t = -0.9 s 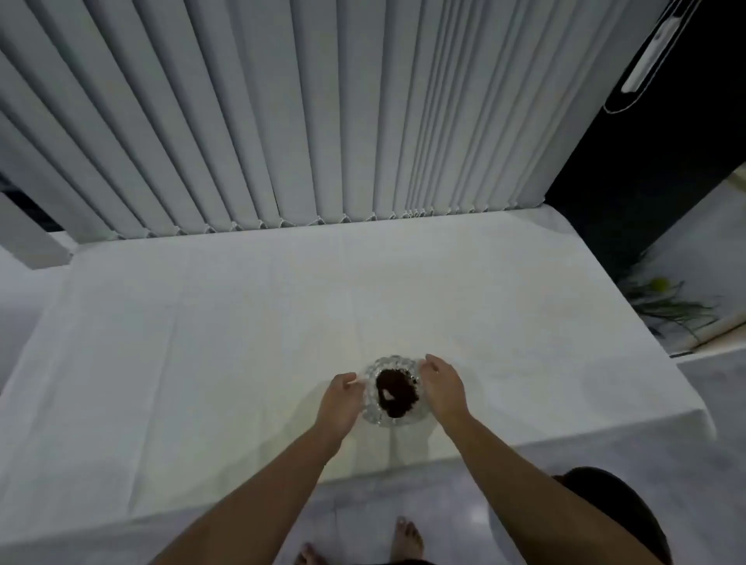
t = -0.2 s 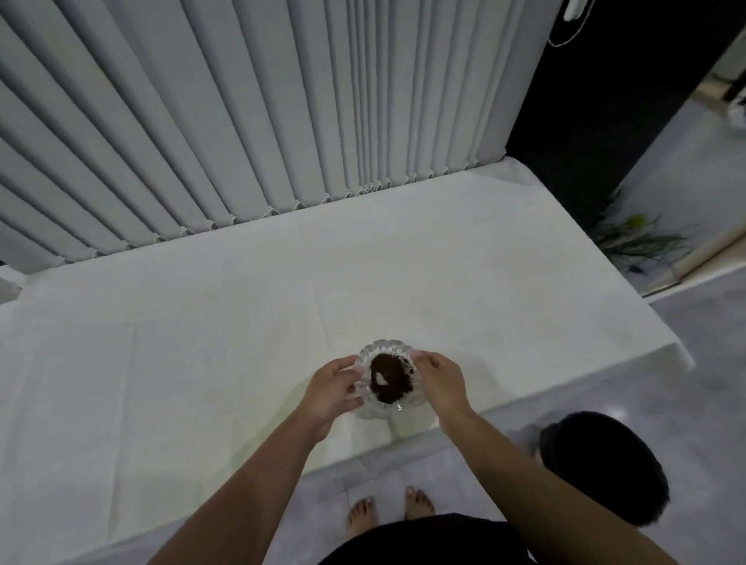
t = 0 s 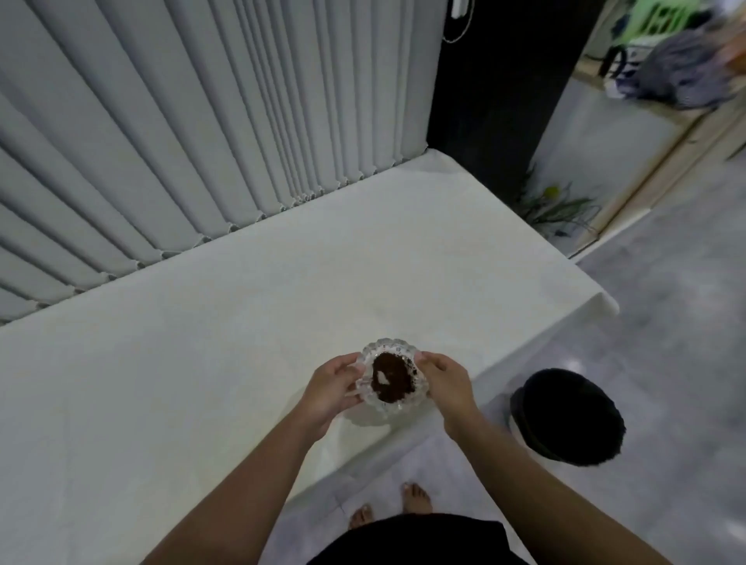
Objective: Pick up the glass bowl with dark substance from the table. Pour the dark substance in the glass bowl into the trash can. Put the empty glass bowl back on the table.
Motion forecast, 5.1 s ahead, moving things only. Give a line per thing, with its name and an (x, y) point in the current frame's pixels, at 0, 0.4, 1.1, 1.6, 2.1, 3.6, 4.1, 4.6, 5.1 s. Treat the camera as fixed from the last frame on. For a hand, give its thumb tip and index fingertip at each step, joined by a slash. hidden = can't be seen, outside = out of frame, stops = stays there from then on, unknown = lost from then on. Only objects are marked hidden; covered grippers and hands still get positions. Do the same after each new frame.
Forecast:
scalloped clear glass bowl: (390, 375) (521, 390) (625, 404) (591, 395) (597, 395) (564, 421) (548, 433) (601, 423) (679, 386)
left hand: (361, 367)/(363, 360) (497, 372)/(499, 365) (601, 390)/(607, 379) (572, 383)/(585, 377) (576, 385)/(586, 377) (526, 407)/(530, 387) (524, 407)/(529, 387) (551, 396)/(545, 387) (663, 360)/(662, 350)
right hand: (417, 354)/(414, 356) (555, 395)/(545, 386) (650, 413)/(640, 401) (607, 413)/(603, 395) (619, 412)/(614, 395) (571, 432)/(574, 419) (557, 446)/(557, 433) (616, 432)/(612, 430) (711, 397)/(689, 392)

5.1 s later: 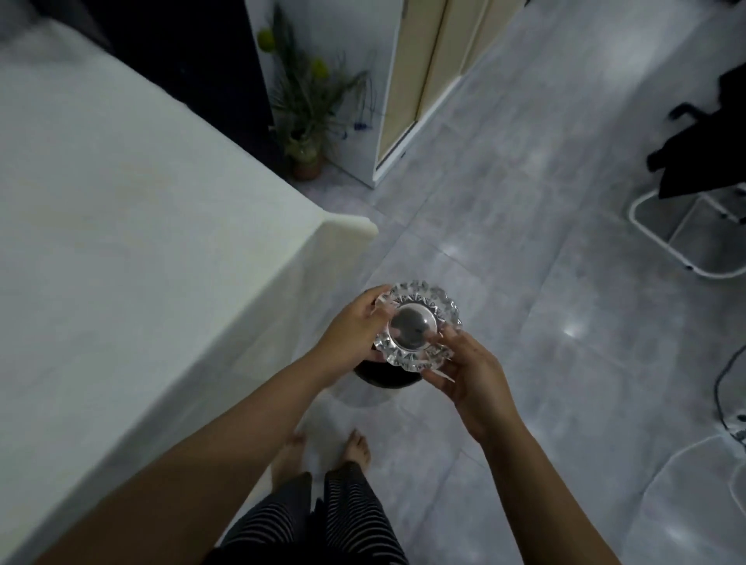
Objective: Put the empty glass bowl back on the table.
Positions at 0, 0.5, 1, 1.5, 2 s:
scalloped clear glass bowl: (415, 326) (218, 350) outside outside outside
left hand: (392, 300)/(396, 283) (162, 342)/(170, 312) outside outside outside
right hand: (445, 330)/(430, 327) (253, 342)/(245, 343) outside outside outside

